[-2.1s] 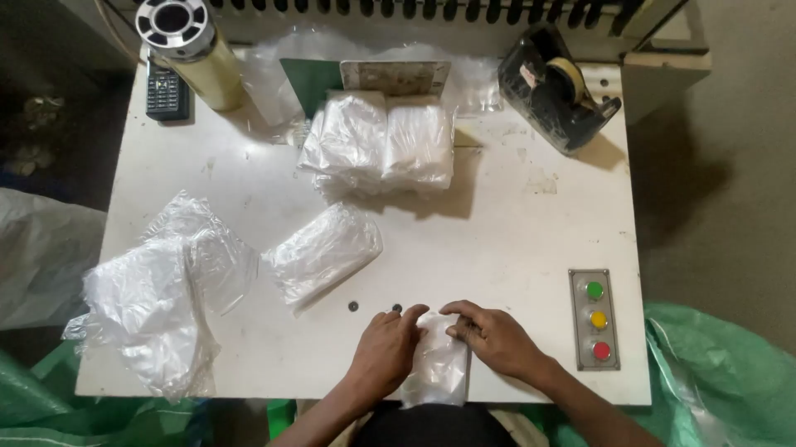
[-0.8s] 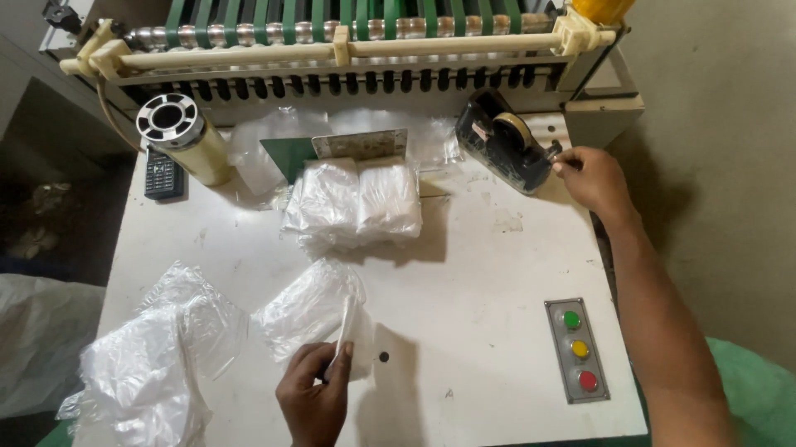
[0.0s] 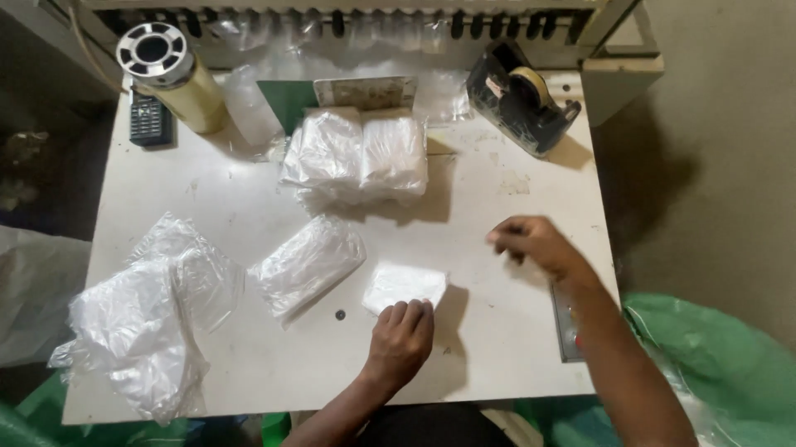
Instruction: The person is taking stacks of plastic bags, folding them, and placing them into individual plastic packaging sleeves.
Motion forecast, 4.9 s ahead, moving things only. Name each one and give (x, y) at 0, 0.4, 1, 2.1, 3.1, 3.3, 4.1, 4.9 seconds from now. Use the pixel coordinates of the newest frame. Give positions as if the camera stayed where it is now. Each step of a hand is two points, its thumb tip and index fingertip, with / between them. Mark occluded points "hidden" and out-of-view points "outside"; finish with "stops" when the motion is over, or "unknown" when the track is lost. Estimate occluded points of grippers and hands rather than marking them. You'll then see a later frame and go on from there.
sleeved packet of folded plastic bags: (405, 291) (442, 347) (473, 262) (473, 262) (473, 262) (473, 262) (474, 253) (465, 223)
sleeved packet of folded plastic bags: (307, 266) (307, 266) (419, 348) (427, 389) (349, 310) (380, 300) (376, 285) (339, 248)
left hand: (421, 306)/(425, 305) (428, 314)/(431, 323) (391, 317)/(393, 318) (403, 361)/(400, 351) (350, 323)/(345, 330) (400, 322)/(400, 322) (357, 310)/(379, 280) (336, 233)/(303, 230)
right hand: (489, 239)/(491, 242) (445, 314)/(431, 286) (435, 337)/(424, 311) (418, 359)/(427, 363) (583, 158)/(583, 174) (493, 230)/(492, 232) (495, 274)/(447, 258) (477, 202)/(479, 193)

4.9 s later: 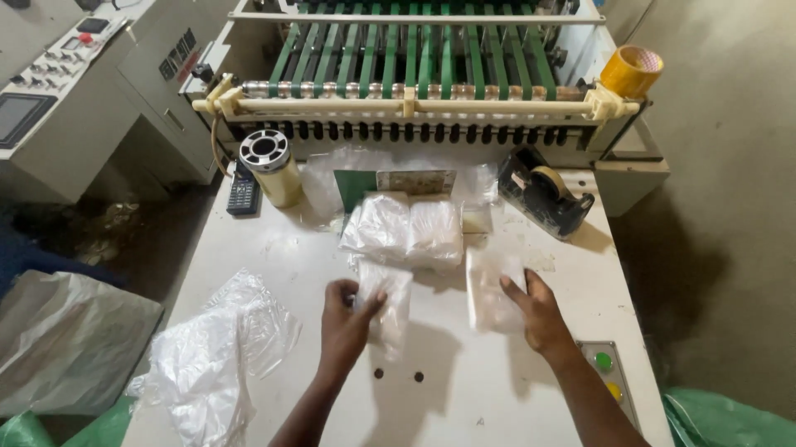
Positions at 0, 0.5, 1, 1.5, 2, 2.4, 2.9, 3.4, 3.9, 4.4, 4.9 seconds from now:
sleeved packet of folded plastic bags: (495, 292) (429, 221) stops
sleeved packet of folded plastic bags: (386, 304) (381, 223) stops
stack of clear plastic bags: hidden hidden (338, 167) (340, 166) (336, 157) (300, 226) (419, 377) (440, 354) (429, 357) (420, 366) (449, 374)
stack of clear plastic bags: hidden hidden (455, 173) (452, 173) (440, 177) (499, 244) (510, 272) stops
left hand: (384, 291)/(354, 289) (397, 225)/(358, 223) (305, 218)/(312, 236) (297, 149)/(323, 173) (352, 162)/(336, 170) (297, 247)/(280, 233) (386, 326)/(407, 345) (428, 358)/(424, 343) (412, 353)/(407, 350) (425, 363)/(414, 353) (220, 394)/(212, 397)
right hand: (506, 272)/(507, 266) (404, 233)/(435, 225) (502, 242)/(515, 235) (475, 156)/(486, 176) (455, 192)/(464, 182) (502, 294)/(488, 265) (429, 382)/(426, 358) (452, 348)/(456, 342) (441, 420)/(449, 348) (428, 392)/(426, 366) (457, 382)/(449, 360)

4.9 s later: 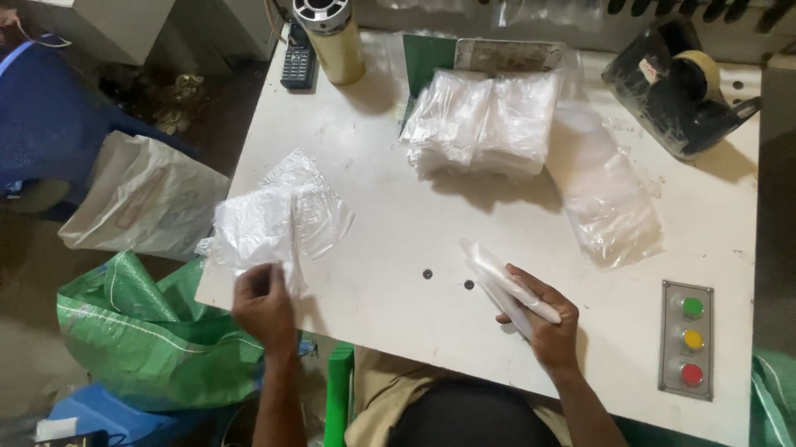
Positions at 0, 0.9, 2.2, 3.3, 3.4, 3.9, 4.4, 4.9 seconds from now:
stack of clear plastic bags: (507, 288) (545, 300) (526, 297) (472, 248) (469, 240) (525, 301) (498, 346) (498, 353)
clear plastic packaging sleeve: (257, 236) (490, 285) (515, 247) (475, 248) (471, 240) (528, 300) (499, 344) (499, 351)
left hand: (278, 265)/(272, 267) (442, 248)/(484, 269) (486, 286)/(508, 274) (480, 268)/(479, 230) (474, 263)/(476, 227) (498, 284)/(497, 294) (486, 308)/(485, 314) (491, 332)/(482, 335)
right hand: (515, 298)/(511, 274) (562, 329)/(552, 294) (523, 297)/(516, 273) (525, 248)/(524, 209) (491, 269)/(484, 227) (523, 314)/(523, 297) (513, 311)/(509, 312) (505, 332)/(517, 343)

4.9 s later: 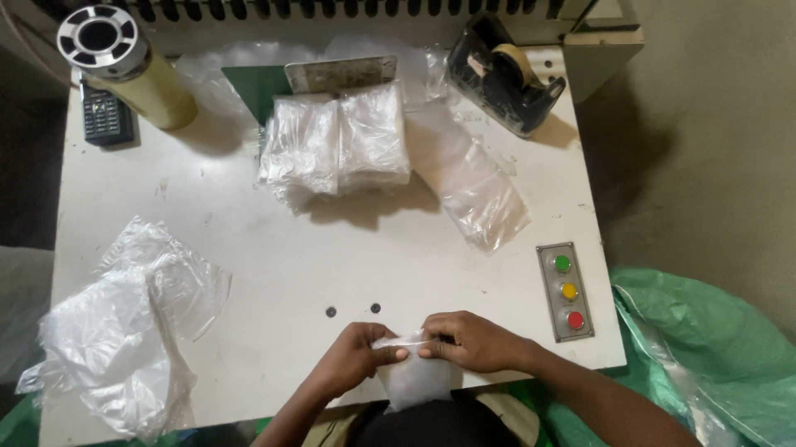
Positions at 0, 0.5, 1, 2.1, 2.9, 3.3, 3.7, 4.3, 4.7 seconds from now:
stack of clear plastic bags: (418, 370) (346, 301) (366, 292) (319, 249) stops
stack of clear plastic bags: (468, 180) (468, 180) (468, 180) (463, 191) (433, 301) (420, 276) (415, 277) (457, 289) (449, 308)
clear plastic packaging sleeve: (418, 370) (346, 301) (366, 292) (319, 249) stops
left hand: (407, 351)/(400, 356) (353, 317)/(349, 306) (391, 303)/(394, 299) (293, 292)/(268, 273) (414, 296)/(422, 299) (395, 293)/(396, 273) (397, 309)/(376, 287) (155, 350)/(146, 352) (151, 359)/(151, 359)
right hand: (417, 351)/(432, 354) (548, 56)/(532, 97) (533, 183)/(526, 179) (444, 184)/(480, 145) (430, 325)/(425, 314) (430, 340)/(463, 262) (419, 302)/(419, 285) (457, 292)/(449, 278) (445, 313)/(436, 293)

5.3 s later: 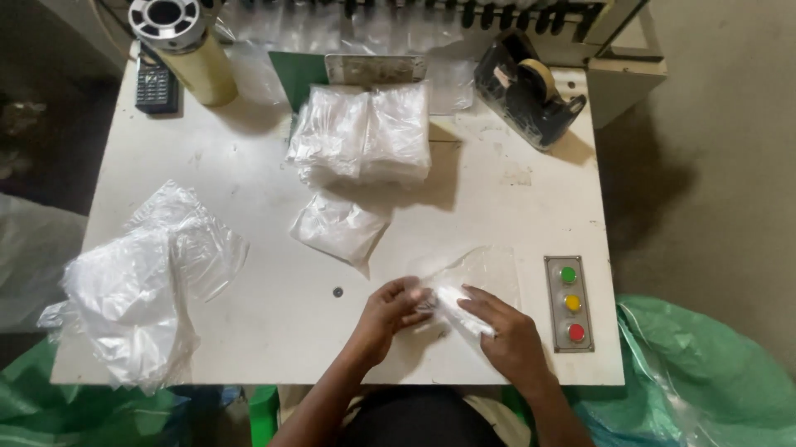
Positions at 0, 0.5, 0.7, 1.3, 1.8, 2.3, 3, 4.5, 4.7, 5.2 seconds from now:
stack of clear plastic bags: (463, 308) (490, 298) (448, 310) (460, 291) (440, 249) (433, 297) (484, 295) (424, 374) (423, 366) (421, 362)
clear plastic packaging sleeve: (470, 283) (453, 273) (455, 275) (457, 261) (440, 249) (433, 297) (484, 295) (424, 374) (423, 366) (421, 362)
left hand: (422, 294)/(422, 284) (416, 277)/(415, 273) (409, 315)/(412, 302) (430, 301)/(450, 279) (463, 313)/(463, 313) (437, 325)/(434, 283) (459, 299)/(466, 295) (417, 357)/(410, 357) (417, 342)/(407, 346) (415, 333)/(410, 338)
right hand: (493, 332)/(459, 299) (498, 301)/(493, 278) (453, 318)/(444, 289) (466, 296)/(458, 274) (469, 262)/(454, 265) (493, 261)/(492, 233) (465, 310)/(463, 267) (429, 361)/(449, 365) (436, 342)/(445, 345) (429, 332)/(450, 344)

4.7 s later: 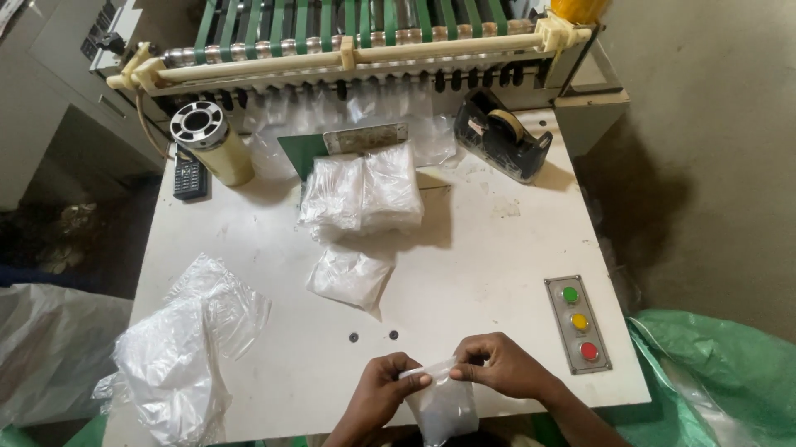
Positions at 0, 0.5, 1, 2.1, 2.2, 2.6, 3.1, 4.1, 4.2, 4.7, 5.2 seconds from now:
stack of clear plastic bags: (351, 279) (351, 279) (351, 279) (351, 279) (351, 279) (351, 279) (351, 279) (336, 272) (344, 276) (397, 324) (367, 310)
stack of clear plastic bags: (440, 400) (439, 397) (404, 358) (385, 338) (384, 343) (377, 337) (404, 322) (461, 363) (463, 357) (420, 199) (389, 179)
clear plastic packaging sleeve: (351, 279) (351, 279) (351, 279) (351, 279) (351, 279) (351, 279) (351, 279) (336, 272) (344, 276) (397, 324) (367, 310)
clear plastic packaging sleeve: (440, 400) (439, 397) (404, 358) (385, 338) (384, 343) (377, 337) (404, 322) (461, 363) (463, 357) (420, 199) (389, 179)
left hand: (432, 377)/(423, 381) (430, 369)/(426, 374) (391, 346)/(389, 356) (373, 337)/(370, 344) (369, 340)/(366, 349) (368, 339)/(366, 341) (425, 334)/(429, 339) (364, 291)/(391, 271) (360, 285)/(369, 253) (359, 265)/(332, 258) (353, 291)/(348, 280)
right hand: (449, 373)/(458, 376) (443, 365)/(464, 376) (448, 354)/(441, 353) (569, 130)/(557, 125) (542, 116)/(533, 134) (522, 131)/(526, 141) (516, 220)/(521, 224) (463, 357)/(466, 351) (467, 355)/(474, 348) (426, 200)/(432, 180) (386, 188)/(414, 154)

